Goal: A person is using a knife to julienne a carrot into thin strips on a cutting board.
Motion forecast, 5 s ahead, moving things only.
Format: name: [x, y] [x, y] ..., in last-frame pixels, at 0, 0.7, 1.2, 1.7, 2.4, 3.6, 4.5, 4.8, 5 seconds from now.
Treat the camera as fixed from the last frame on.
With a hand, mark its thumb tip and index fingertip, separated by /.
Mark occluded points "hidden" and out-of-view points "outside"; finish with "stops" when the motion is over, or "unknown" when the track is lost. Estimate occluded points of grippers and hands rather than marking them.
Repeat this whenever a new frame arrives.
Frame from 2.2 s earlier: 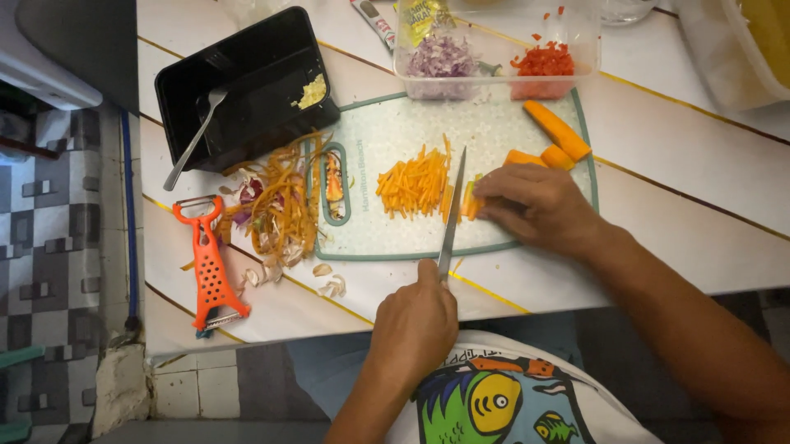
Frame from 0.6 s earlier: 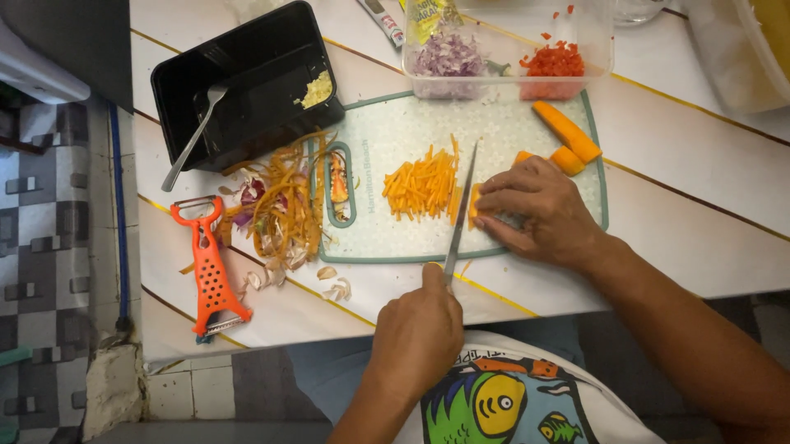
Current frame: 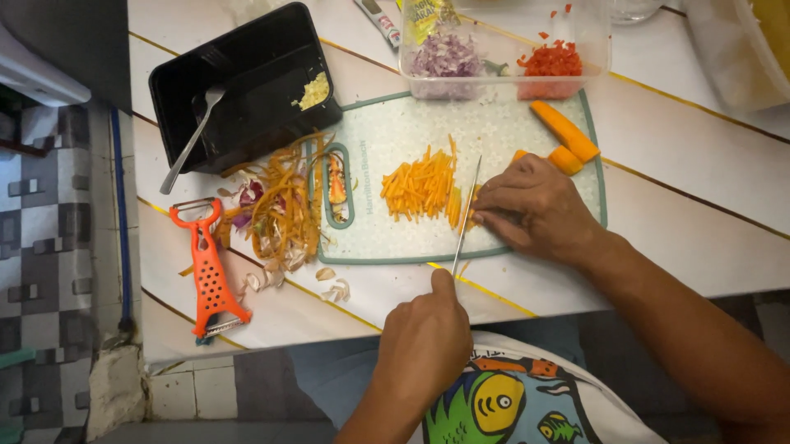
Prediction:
kitchen knife: [465, 222] [468, 223] [470, 218] [465, 231] [468, 226] [456, 237] [429, 222] [432, 232] [433, 227]
flat carrot slices: [474, 207] [478, 209] [479, 208] [485, 207] [483, 206] [474, 210] [477, 209] [474, 207] [495, 198]
left hand: [444, 312]/[446, 306] [452, 302]/[448, 301] [453, 294]/[452, 288] [449, 300]/[441, 304] [440, 306]/[437, 302] [420, 292]/[425, 286] [414, 298]/[404, 309] [419, 302]/[411, 311] [421, 302]/[413, 310]
right hand: [470, 214]/[473, 209] [474, 214]/[474, 210] [476, 214]/[478, 210] [493, 213]/[493, 204] [485, 203]/[485, 203] [475, 220]/[465, 200] [476, 230]/[475, 202] [463, 222]/[466, 213] [502, 201]/[502, 190]

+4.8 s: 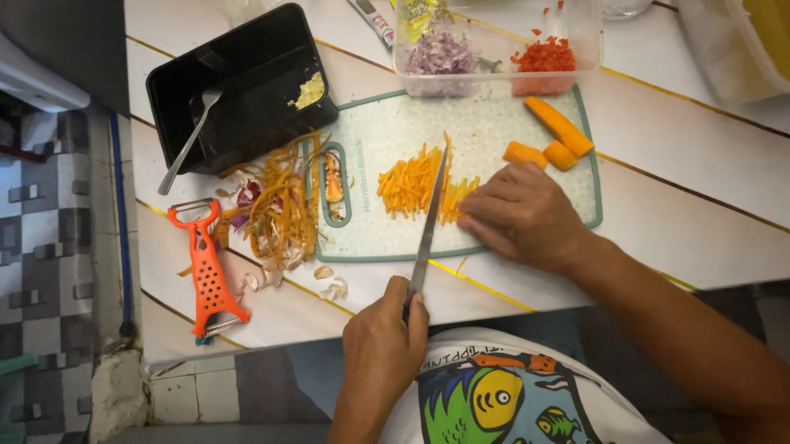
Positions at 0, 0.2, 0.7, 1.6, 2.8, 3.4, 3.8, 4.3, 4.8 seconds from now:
kitchen knife: [428, 229] [429, 224] [459, 234] [453, 240] [466, 230] [469, 234] [471, 234] [471, 236] [473, 230]
flat carrot slices: [469, 203] [489, 193] [517, 199] [498, 210] [511, 212] [512, 209] [511, 208] [511, 209] hidden
left hand: [417, 299]/[409, 308] [418, 300]/[411, 308] [442, 302]/[433, 308] [445, 307]/[435, 314] [457, 305]/[449, 313] [456, 311]/[450, 319] [454, 313]/[448, 321] [447, 326]/[448, 316] [447, 316]/[450, 308]
right hand: [458, 219]/[461, 210] [496, 197]/[496, 186] [513, 222]/[511, 211] [488, 219]/[492, 209] [487, 226]/[487, 205] [486, 220]/[488, 213] stops

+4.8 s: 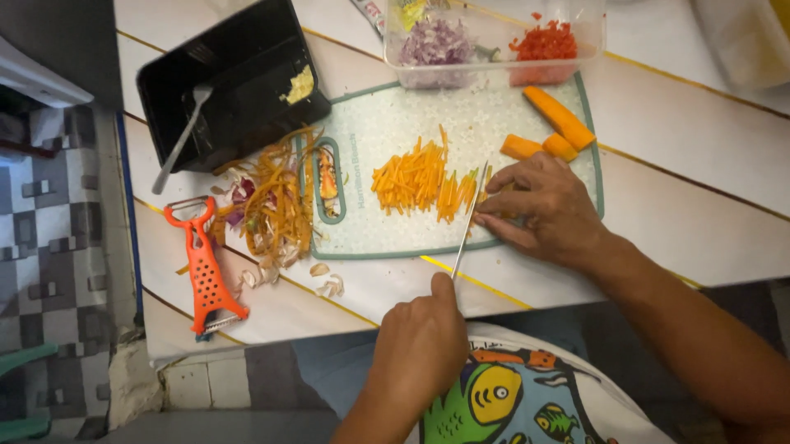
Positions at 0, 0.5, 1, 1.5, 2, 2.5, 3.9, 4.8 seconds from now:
kitchen knife: [468, 227] [445, 220] [451, 213] [438, 225] [454, 227] [433, 221] [452, 217] [463, 204]
flat carrot slices: hidden hidden hidden hidden [497, 198] [496, 173] [485, 194] [477, 198]
left hand: [441, 315]/[444, 306] [435, 292]/[426, 290] [407, 278]/[409, 270] [417, 283]/[409, 277] [438, 298]/[432, 296] [427, 293]/[418, 299] [443, 298]/[440, 300] [433, 285]/[427, 262]
right hand: [477, 219]/[482, 212] [467, 214]/[466, 208] [464, 211]/[466, 195] [470, 214]/[451, 185] [493, 212]/[488, 191] [506, 182]/[495, 157] [494, 205]/[488, 191] [484, 198]/[478, 191]

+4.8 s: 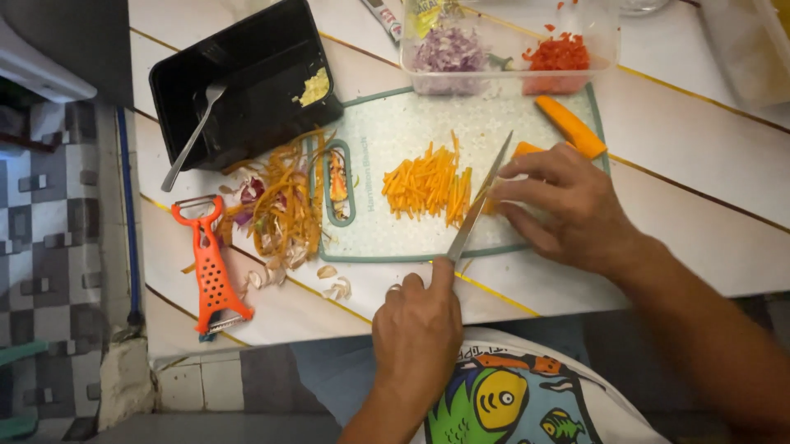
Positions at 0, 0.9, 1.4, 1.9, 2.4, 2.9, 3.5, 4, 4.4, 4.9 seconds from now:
kitchen knife: [475, 207] [470, 216] [478, 214] [459, 204] [478, 212] [478, 209] [479, 215] [482, 211] [479, 218] [485, 214]
left hand: [444, 287]/[439, 264] [457, 290]/[447, 296] [447, 299]/[452, 290] [440, 286]/[435, 275] [443, 297]/[445, 284] [442, 298]/[450, 282] [449, 306]/[452, 294] [452, 301]/[460, 284] [461, 294]/[458, 297] [455, 315]/[462, 294]
right hand: [499, 201]/[494, 194] [491, 216]/[491, 206] [490, 215]/[486, 205] [492, 215]/[490, 207] [491, 212]/[489, 204] [491, 213]/[492, 206] stops

